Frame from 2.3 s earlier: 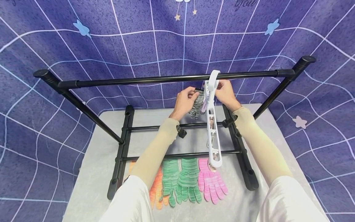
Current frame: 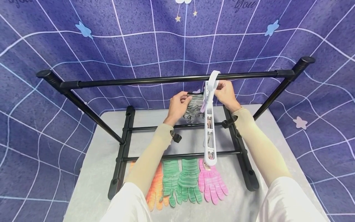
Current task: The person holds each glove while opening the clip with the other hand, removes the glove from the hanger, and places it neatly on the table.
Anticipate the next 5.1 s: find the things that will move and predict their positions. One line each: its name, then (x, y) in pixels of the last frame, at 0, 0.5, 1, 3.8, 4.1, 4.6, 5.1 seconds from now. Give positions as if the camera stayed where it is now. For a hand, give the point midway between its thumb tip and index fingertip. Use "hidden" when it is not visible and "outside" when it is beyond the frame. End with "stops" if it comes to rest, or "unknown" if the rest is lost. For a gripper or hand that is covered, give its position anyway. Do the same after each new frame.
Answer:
gray knit glove: (194, 108) (192, 110) (191, 121) (223, 171) (229, 179) (237, 188) (233, 179)
left hand: (187, 96) (184, 98) (183, 110) (214, 161) (221, 165) (229, 174) (224, 164)

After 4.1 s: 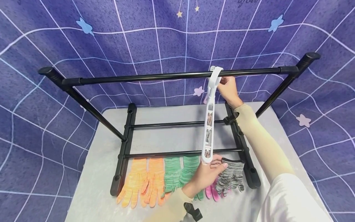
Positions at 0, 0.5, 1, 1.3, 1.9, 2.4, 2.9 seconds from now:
gray knit glove: (231, 176) (239, 185) (235, 177) (232, 174) stops
left hand: (222, 163) (230, 171) (226, 162) (223, 157) (219, 163) (219, 163) (214, 160)
right hand: (207, 78) (207, 78) (206, 79) (206, 79) (207, 81) (209, 82) (214, 97)

